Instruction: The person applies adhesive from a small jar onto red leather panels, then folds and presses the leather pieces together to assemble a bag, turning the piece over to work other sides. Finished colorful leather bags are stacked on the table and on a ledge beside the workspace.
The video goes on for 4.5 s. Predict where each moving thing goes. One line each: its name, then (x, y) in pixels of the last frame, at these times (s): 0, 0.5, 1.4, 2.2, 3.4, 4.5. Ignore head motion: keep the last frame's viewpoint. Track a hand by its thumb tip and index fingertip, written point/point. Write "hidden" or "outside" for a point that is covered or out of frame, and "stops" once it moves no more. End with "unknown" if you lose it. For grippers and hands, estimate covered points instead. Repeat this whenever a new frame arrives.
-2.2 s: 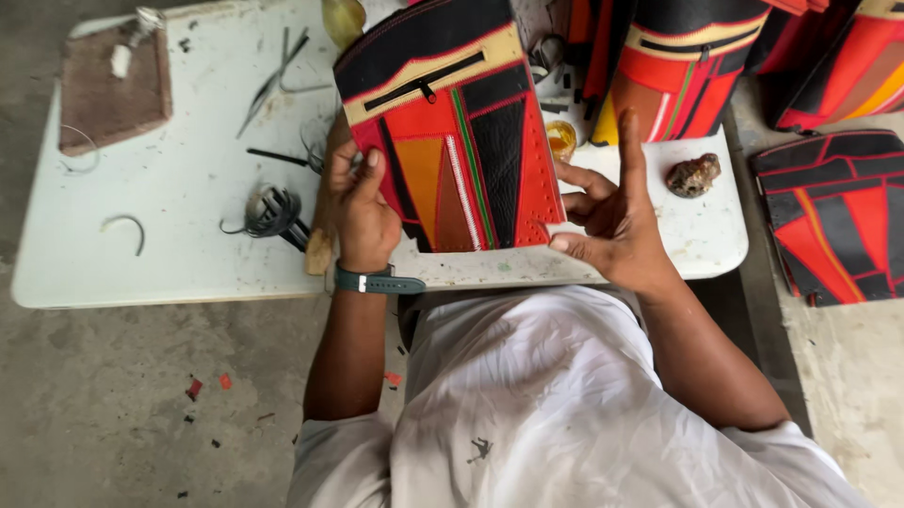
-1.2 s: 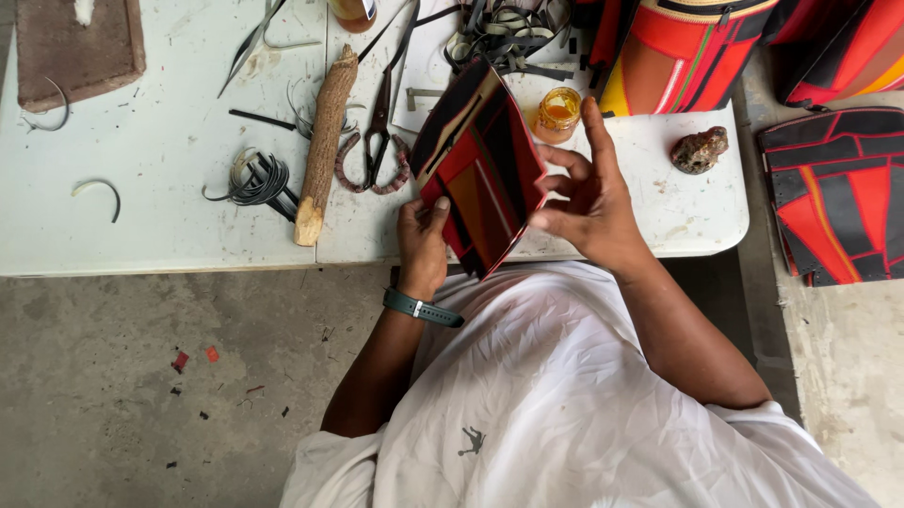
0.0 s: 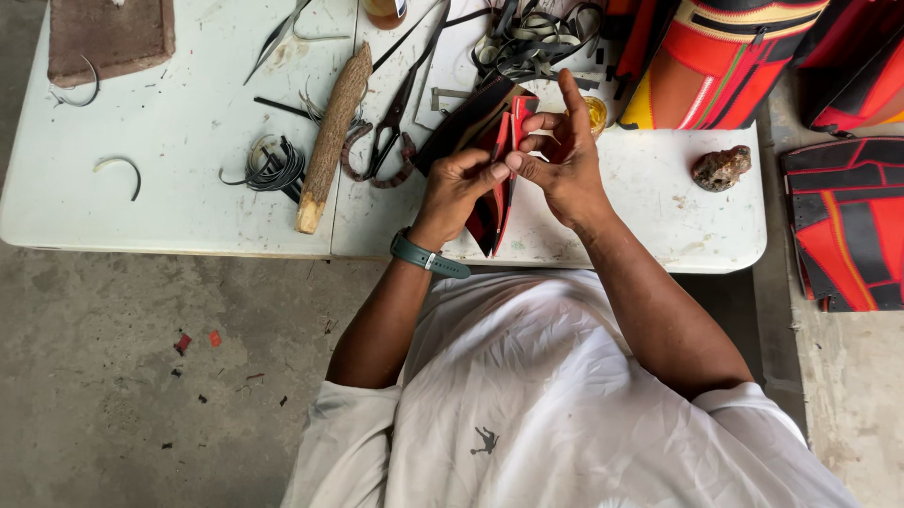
red patchwork leather bag panel: (487, 148) (461, 149) (464, 191) (453, 194) (483, 211) (474, 204)
small jar of amber adhesive: (593, 116) (591, 118) (587, 120) (572, 119) stops
left hand: (510, 162)/(504, 170) (384, 166)/(345, 98) (442, 112)/(438, 123) (449, 97)/(441, 101) (514, 136)/(473, 131) (502, 120)/(449, 109)
right hand: (508, 157)/(565, 62) (556, 128)/(616, 20) (582, 159)/(590, 117) (584, 151)/(587, 109) (576, 182)/(558, 101) (596, 224)/(580, 160)

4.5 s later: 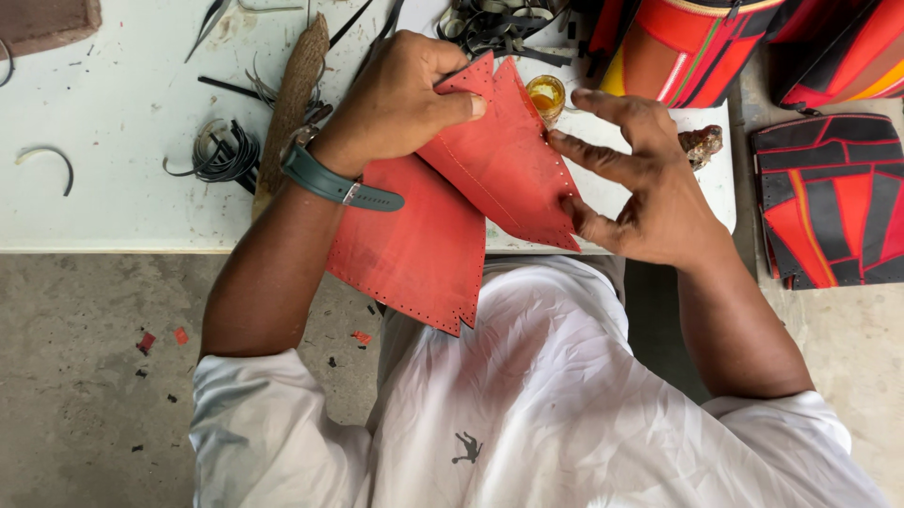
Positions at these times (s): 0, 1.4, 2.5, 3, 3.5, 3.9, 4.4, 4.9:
red patchwork leather bag panel: (445, 190) (422, 187) (425, 160) (420, 149) (407, 116) (393, 161) (438, 155) (451, 188)
left hand: (471, 100)/(413, 89) (435, 108)/(380, 97) (435, 71)/(407, 71) (423, 59)/(423, 31) (424, 4)/(402, 4) (408, 4)/(374, 1) (470, 110)/(433, 40) (465, 123)/(448, 81)
right hand: (570, 209)/(552, 143) (544, 135)/(546, 94) (601, 193)/(556, 163) (600, 196)/(557, 166) (461, 282)/(501, 155) (462, 182)/(497, 65) (487, 155)/(538, 52) (474, 138)/(518, 39)

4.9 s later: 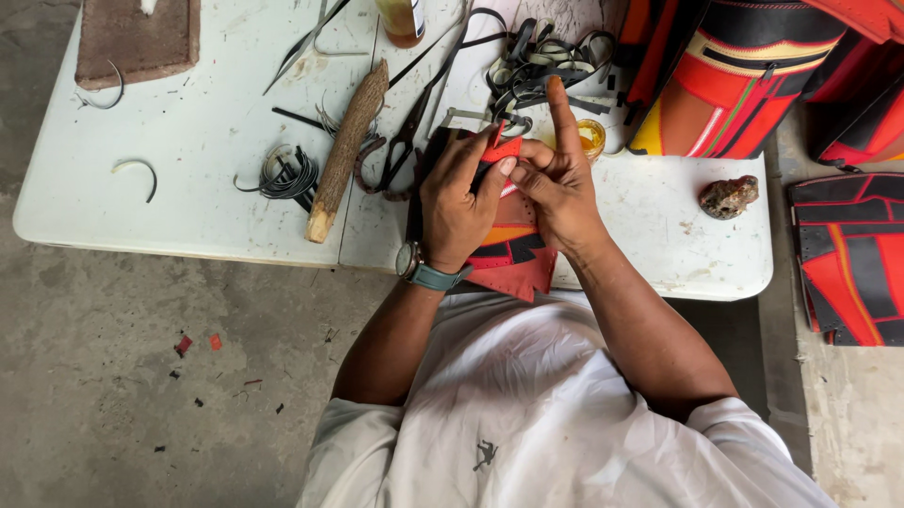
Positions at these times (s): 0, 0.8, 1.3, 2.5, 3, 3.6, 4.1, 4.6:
red patchwork leather bag panel: (487, 219) (486, 199) (494, 210) (506, 208) stops
left hand: (506, 160)/(493, 121) (515, 165)/(510, 150) (516, 155)/(507, 141) (517, 147)/(508, 135) (539, 154)/(531, 139) (539, 160)/(534, 146) (535, 163)/(531, 146) (531, 161)/(525, 146)
right hand: (513, 174)/(560, 88) (556, 209)/(567, 144) (537, 202)/(540, 144) (586, 161)/(587, 129) (579, 194)/(555, 138) (582, 223)/(567, 163) (585, 199)/(585, 124) (585, 202)/(580, 164)

